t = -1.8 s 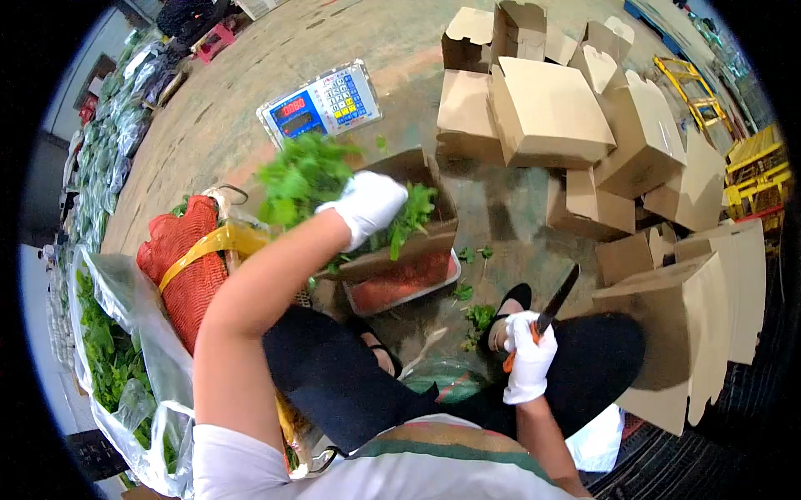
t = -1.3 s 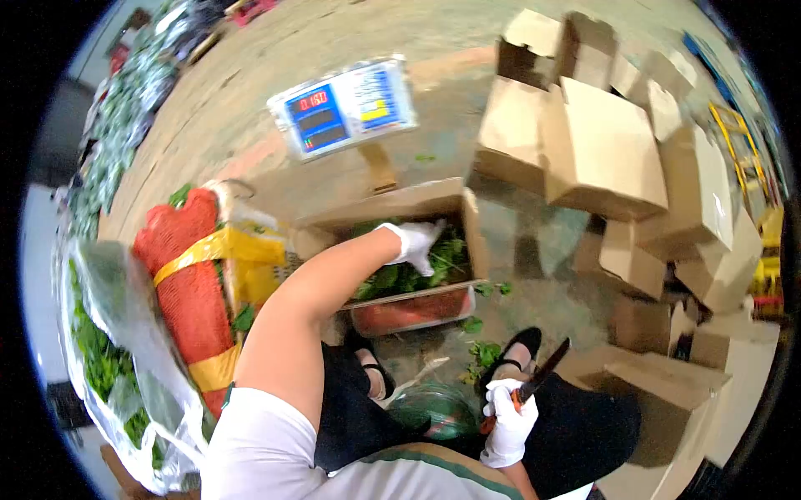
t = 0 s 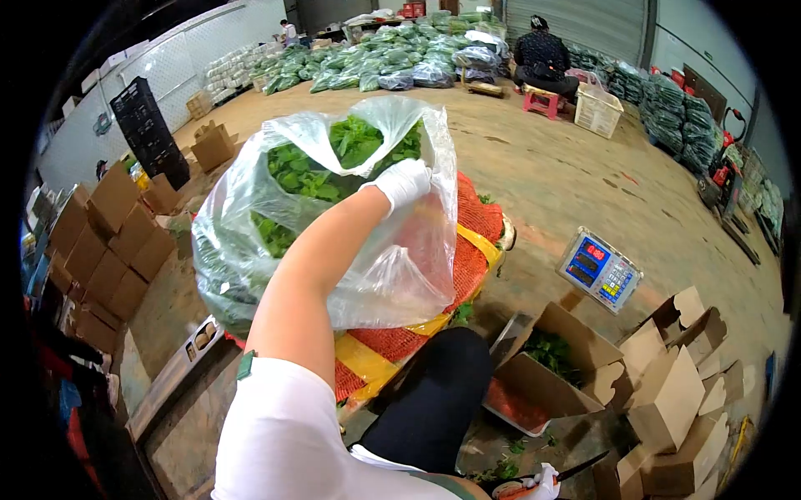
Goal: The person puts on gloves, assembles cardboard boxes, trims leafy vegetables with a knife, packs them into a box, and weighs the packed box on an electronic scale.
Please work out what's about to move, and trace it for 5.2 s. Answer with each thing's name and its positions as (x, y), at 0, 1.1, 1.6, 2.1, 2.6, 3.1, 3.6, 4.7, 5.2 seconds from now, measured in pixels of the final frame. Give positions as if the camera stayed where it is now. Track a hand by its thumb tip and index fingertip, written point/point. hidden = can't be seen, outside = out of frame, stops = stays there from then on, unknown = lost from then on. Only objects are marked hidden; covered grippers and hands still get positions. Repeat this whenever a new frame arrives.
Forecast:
knife with orange handle: (553, 479) (547, 460) (530, 443) (540, 448) (536, 445) (531, 444) (529, 454) (540, 470) outside
bunch of leafy greens: hidden hidden hidden hidden hidden (309, 158) (307, 206) (341, 89) (574, 432)
clear plastic bag of greens: (328, 219) (324, 219) (320, 234) (318, 233) (316, 225) (319, 226) (310, 232) (317, 241) (317, 241)
left hand: (420, 183)/(419, 184) (380, 183)/(401, 143) (295, 269)/(294, 217) (379, 171)/(384, 169) (368, 158)/(373, 150) (293, 155)/(307, 150) (309, 201)/(314, 197) (250, 36)/(287, 27) (578, 422)/(589, 422)
right hand: (548, 468)/(543, 474) (533, 453)/(531, 457) (519, 433)/(518, 436) (522, 443)/(522, 444) (521, 438)/(521, 439) (522, 434)/(518, 435) (520, 443)/(519, 445) (528, 461)/(529, 462) (602, 498)/(603, 494)

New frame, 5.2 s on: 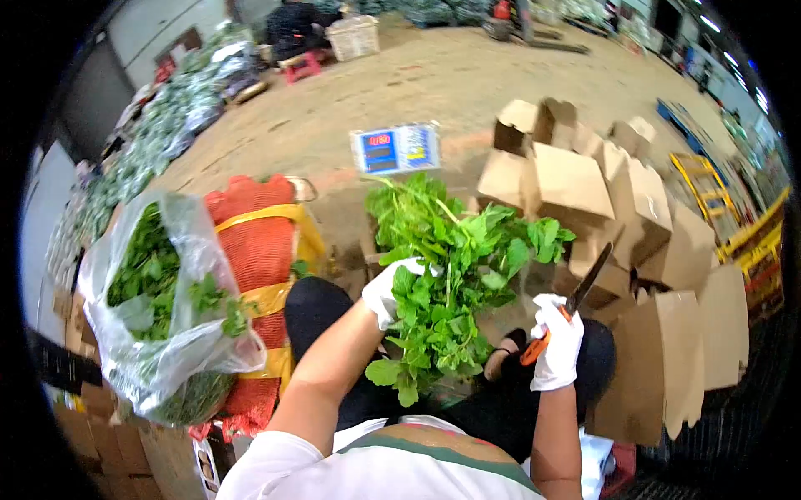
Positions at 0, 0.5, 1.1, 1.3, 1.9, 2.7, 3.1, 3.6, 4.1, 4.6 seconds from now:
knife with orange handle: (568, 307) (539, 315) (494, 283) (487, 294) hidden hidden hidden (571, 256) hidden hidden
bunch of leafy greens: (444, 275) (449, 301) (456, 295) (461, 305) (504, 325) (534, 343) (529, 353) (502, 331) (604, 290) (632, 327)
left hand: (437, 264)/(453, 257) (452, 284)/(463, 285) (463, 290)/(478, 274) (474, 288)/(485, 270) (459, 262)/(487, 267) (462, 279)/(475, 253) (467, 272)/(469, 261) (502, 311)/(523, 301) (512, 230)/(521, 220) (474, 356)/(482, 350)
right hand: (545, 304)/(543, 300) (520, 307)/(530, 295) (460, 295)/(499, 251) (451, 301)/(497, 261) (538, 294)/(522, 278) (569, 322)/(552, 300) (573, 319)/(553, 296) (521, 308)/(511, 276) (619, 314)/(615, 300) (640, 335)/(643, 332)

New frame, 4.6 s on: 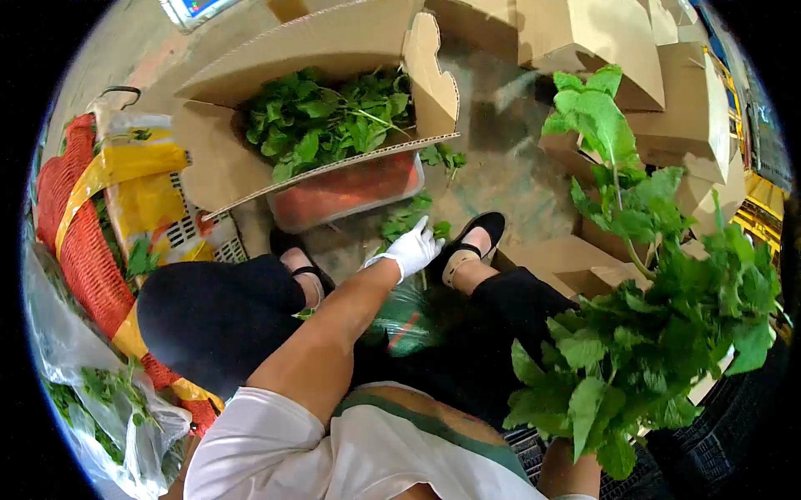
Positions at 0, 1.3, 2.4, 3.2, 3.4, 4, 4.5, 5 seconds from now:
knife with orange handle: hidden (543, 319) hidden (568, 305) (563, 308) (564, 310) (601, 304) (612, 336)
bunch of leafy greens: (651, 319) (468, 339) (447, 292) (453, 338) (451, 338) (447, 358) (391, 368) (333, 361)
left hand: (428, 251)/(439, 239) (512, 324)/(548, 275) (481, 269)/(470, 258) (503, 328)/(525, 275) (511, 328)/(536, 280) (500, 367)/(539, 300) (436, 303)/(467, 287) (313, 243)/(401, 231)
right hand: (655, 350)/(658, 330) (507, 314)/(526, 271) (489, 283)/(497, 276) (556, 297)/(554, 275) (517, 311)/(552, 281) (551, 309)/(550, 282) (592, 293)/(586, 276) (600, 313)/(604, 301)

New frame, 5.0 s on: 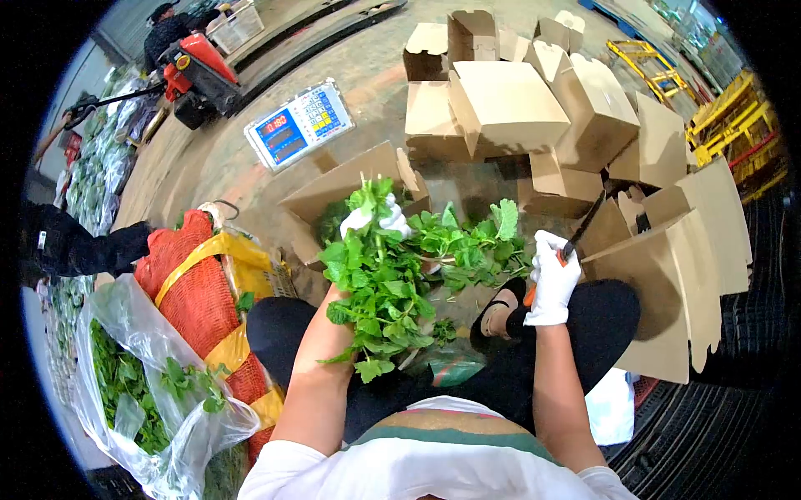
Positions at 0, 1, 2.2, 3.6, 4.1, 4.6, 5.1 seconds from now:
knife with orange handle: (564, 252) (509, 223) (546, 218) (488, 232) (490, 241) (474, 240) (445, 242)
bunch of leafy greens: (378, 278) (426, 294) (260, 153) (355, 221) (343, 220) stops
clear plastic bag of greens: (153, 387) (153, 387) (153, 387) (153, 387) (143, 433) (148, 424) (154, 416)
left hand: (366, 207)/(391, 202) (453, 263)/(460, 232) (298, 126)/(279, 114) (358, 241)/(351, 229) (141, 363)/(144, 363) (198, 384)/(191, 372) (110, 371)/(112, 370)
right hand: (538, 240)/(540, 234) (490, 226)/(493, 229) (526, 231)/(526, 220) (479, 236)/(476, 216) (472, 244)/(464, 231) (457, 250)/(451, 235) (432, 252)/(426, 240)

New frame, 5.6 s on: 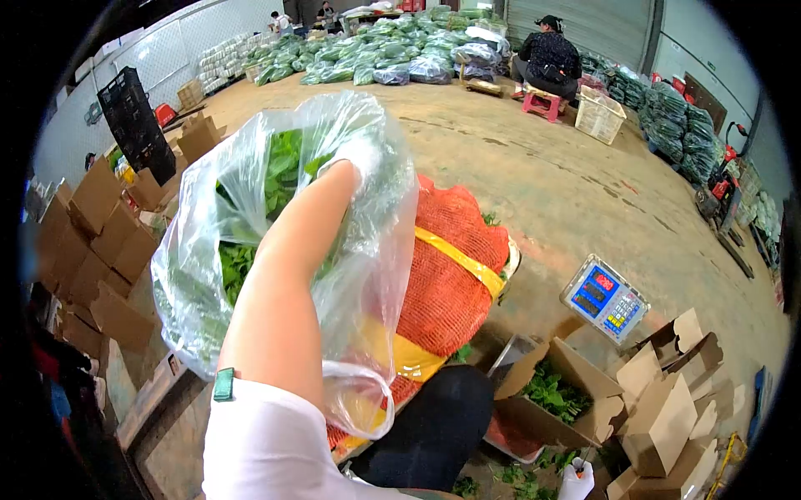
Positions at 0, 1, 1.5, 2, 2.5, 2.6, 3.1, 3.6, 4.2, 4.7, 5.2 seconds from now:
knife with orange handle: (581, 470) (568, 456) (565, 466) (566, 469) (560, 472) (562, 474) (563, 477) (564, 483) (582, 493) outside outside
bunch of leafy greens: hidden (268, 191) (262, 232) (287, 216) (216, 203) (216, 212) (199, 219) (172, 141) (468, 45) (601, 458) (604, 461)
clear plastic bag of greens: (290, 244) (284, 258) (308, 265) stops
left hand: (373, 155)/(371, 152) (246, 166)/(248, 164) (247, 224)/(276, 195) (345, 257)/(364, 252) (241, 221)/(243, 214) (242, 243)/(250, 226) (214, 230)/(230, 217) (128, 99)/(137, 83) outside (619, 422)/(623, 421) (618, 431)/(621, 439)
right hand: (565, 469)/(574, 464) (559, 462)/(567, 454) (556, 473)/(563, 467) (558, 473)/(565, 465) (552, 477)/(562, 468) (553, 479)/(563, 471) (553, 482)/(565, 473) (554, 488)/(566, 478) (573, 490)/(579, 481) outside outside

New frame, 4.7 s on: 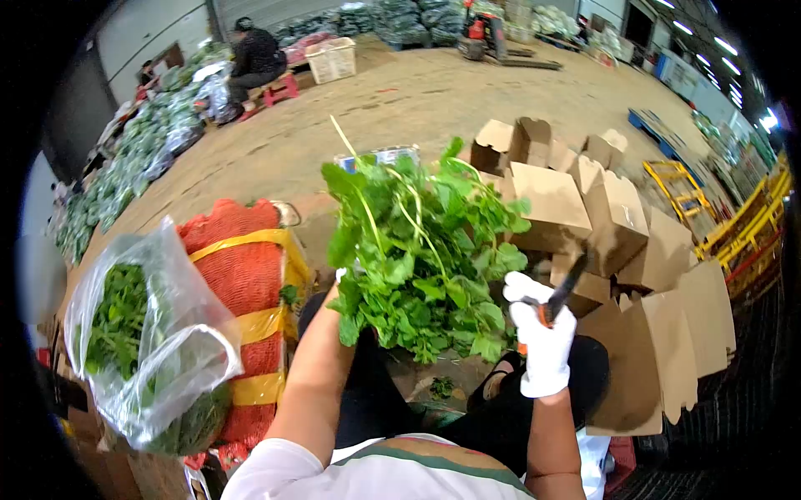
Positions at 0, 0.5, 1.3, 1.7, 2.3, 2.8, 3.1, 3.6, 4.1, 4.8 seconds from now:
knife with orange handle: (549, 311) (529, 306) (512, 294) (652, 314) (524, 300) (549, 307) (563, 311) (571, 337) (502, 354) (550, 287)
bunch of leafy greens: (423, 256) (450, 259) (457, 287) (470, 301) (461, 314) (474, 336) (477, 332) (475, 329) (472, 331) (487, 336)
left hand: (388, 220)/(408, 219) (442, 232)/(460, 236) (461, 264)/(479, 262) (476, 279)/(493, 270) (480, 294)/(494, 285) (492, 322)/(504, 313) (496, 314)/(502, 309) (497, 305)/(503, 296) (499, 317)/(509, 303) (513, 336)/(524, 309)
right hand: (512, 307)/(520, 281) (504, 294)/(504, 285) (505, 288)/(501, 263) (621, 295)/(616, 288) (506, 295)/(510, 281) (524, 298)/(509, 290) (541, 303)/(539, 302) (548, 329)/(549, 332) (489, 356)/(497, 355) (500, 317)/(516, 293)

